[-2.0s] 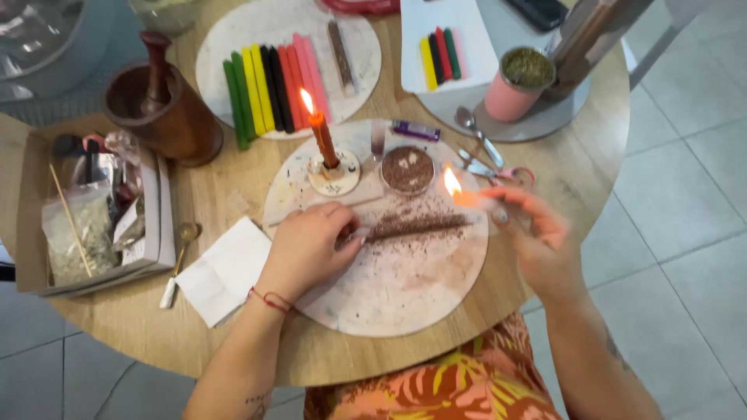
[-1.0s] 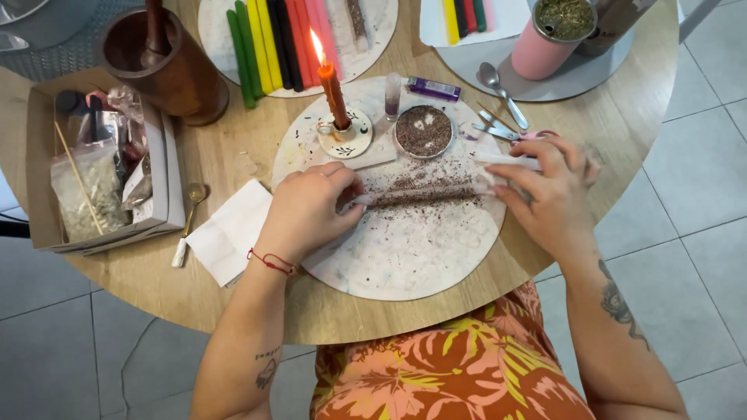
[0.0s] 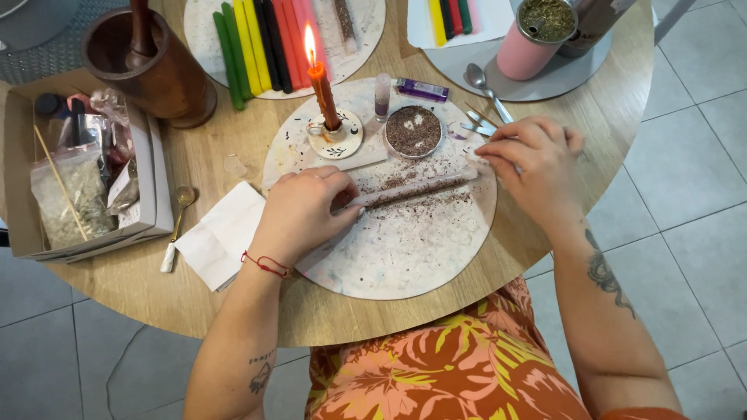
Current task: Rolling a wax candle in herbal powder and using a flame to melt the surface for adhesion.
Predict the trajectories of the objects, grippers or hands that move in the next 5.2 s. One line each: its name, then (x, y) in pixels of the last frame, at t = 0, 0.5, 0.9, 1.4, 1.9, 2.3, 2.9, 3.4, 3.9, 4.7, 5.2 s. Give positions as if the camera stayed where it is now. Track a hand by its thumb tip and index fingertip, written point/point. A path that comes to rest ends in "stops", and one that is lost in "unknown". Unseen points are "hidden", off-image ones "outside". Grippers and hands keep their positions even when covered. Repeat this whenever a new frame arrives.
plain white candle: (481, 161) (514, 176) stops
short thin wooden stick: (483, 120) (483, 120) hidden hidden hidden hidden (475, 108) (482, 163) (473, 182) (487, 176) (488, 167)
right hand: (483, 154)/(484, 152) (498, 119)/(502, 112) (499, 105)/(500, 115) (501, 98)/(502, 99) (497, 96)/(498, 101) (496, 101)/(497, 97) (503, 116)/(498, 108) (498, 167)/(486, 157) (493, 189)/(475, 184) (516, 185)/(497, 177) (519, 178)/(499, 172)

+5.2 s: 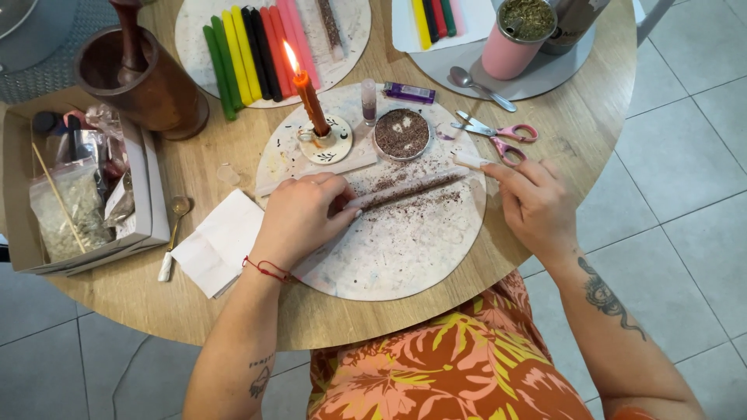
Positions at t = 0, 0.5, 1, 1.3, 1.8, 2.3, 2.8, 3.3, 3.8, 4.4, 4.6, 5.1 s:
herb-coated candle: (406, 190) (406, 191) (405, 192) (402, 191) (370, 199) (371, 199) (384, 196) (387, 195) (396, 194) (399, 192) stops
short thin wooden stick: (472, 167) (460, 136) stops
right hand: (507, 176)/(486, 171) (486, 140)/(484, 135) (419, 134)/(420, 123) (411, 122)/(417, 122) (371, 187)/(376, 180) (376, 185)/(384, 177) (383, 183)/(392, 177) (392, 182)/(399, 174) (401, 178)/(409, 174) (409, 179)/(416, 173) (414, 179)/(419, 171) (422, 150)/(423, 145)

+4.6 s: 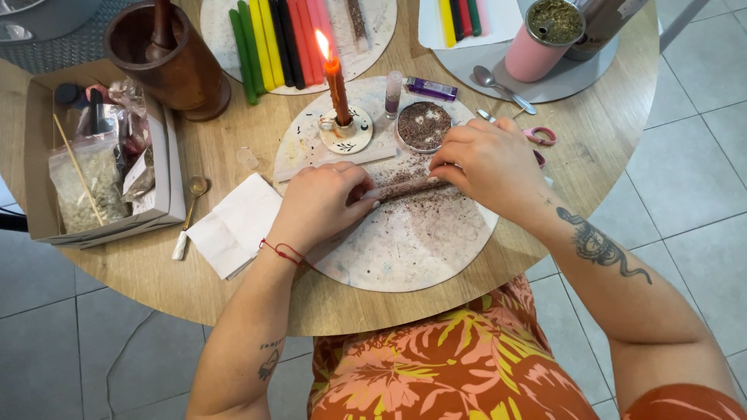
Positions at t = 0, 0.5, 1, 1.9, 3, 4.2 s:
right hand: (434, 173)/(440, 166) (444, 145)/(444, 140) (417, 131)/(419, 125) (453, 160)/(457, 157) (472, 162)/(474, 157) (459, 167)/(462, 163)

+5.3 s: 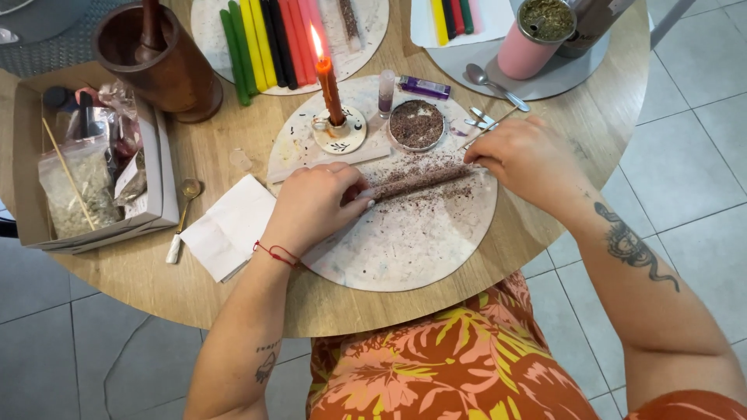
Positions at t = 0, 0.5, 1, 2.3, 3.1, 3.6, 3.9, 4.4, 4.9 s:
plain white candle: hidden hidden (509, 166) (383, 169) (273, 115) (265, 132) (258, 132) (261, 128) (253, 126)
herb-coated candle: (417, 182) (416, 182) (419, 180) (395, 187) stops
pink-handled scissors: (482, 120) (482, 120) (482, 120) (482, 120) (561, 91) (354, 138) (304, 136) (308, 131) (306, 129)
left hand: (366, 202)/(363, 189) (367, 202)/(363, 189) (368, 201)/(358, 194) (388, 171)/(399, 164) (271, 128)/(286, 119) (269, 127)/(275, 108) (268, 125)/(271, 105) (266, 130)/(266, 112) (258, 126)/(259, 109)
right hand: (477, 162)/(474, 160) (476, 165)/(473, 158) (490, 127)/(493, 116) (386, 198)/(396, 189) (631, 90)/(597, 81) (384, 157)/(355, 133) (333, 153)/(310, 128) (340, 147)/(312, 121) (336, 142)/(308, 128)

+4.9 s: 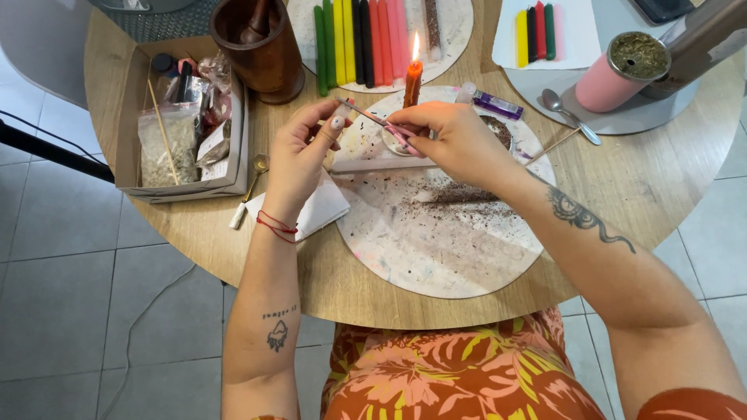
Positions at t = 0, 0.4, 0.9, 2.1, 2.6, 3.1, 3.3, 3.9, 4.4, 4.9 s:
plain white candle: (340, 115) (328, 111) (331, 117) (490, 116) (459, 81) (461, 80) (474, 81) (579, 174) (558, 182) (560, 180)
herb-coated candle: (455, 196) (455, 196) (455, 196) (455, 196) (465, 195) (465, 193) (470, 193) (477, 193) stops
pink-handled scissors: (388, 126) (380, 131) (412, 145) (576, 164) stops
left hand: (342, 116)/(345, 101) (331, 108)/(331, 78) (325, 129)/(347, 112) (430, 170)/(424, 145) (422, 211)/(416, 183) (426, 203)/(413, 189) (426, 201)/(414, 189) (419, 206)/(418, 192) (426, 201)/(415, 191) (426, 203)/(414, 192)
right hand: (411, 143)/(387, 125) (393, 152)/(384, 130) (426, 174)/(426, 144) (479, 125)/(491, 111) (465, 84)/(466, 77) (457, 88)/(464, 77) (465, 91)/(476, 82) (571, 179)/(575, 158) (585, 172)/(574, 177) (598, 169)/(577, 172)

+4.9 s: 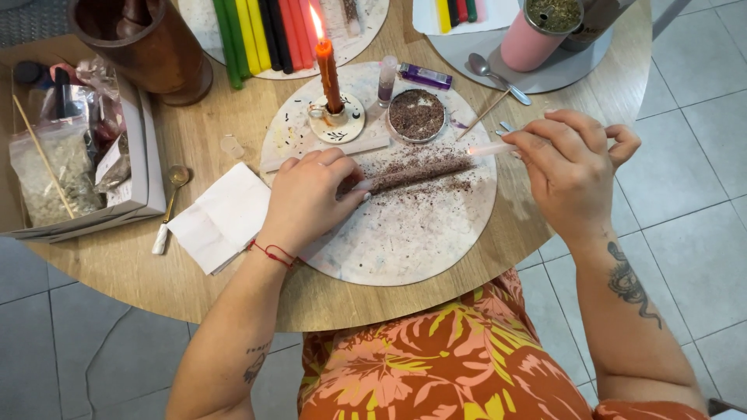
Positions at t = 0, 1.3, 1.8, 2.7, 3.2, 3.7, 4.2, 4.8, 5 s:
right hand: (529, 133)/(509, 139) (531, 128)/(512, 138) (536, 128)/(517, 139) (543, 126)/(523, 136) (538, 127)/(525, 136) (544, 125)/(525, 135) (538, 127)/(521, 137) (535, 125)/(519, 138) (533, 123)/(517, 139)

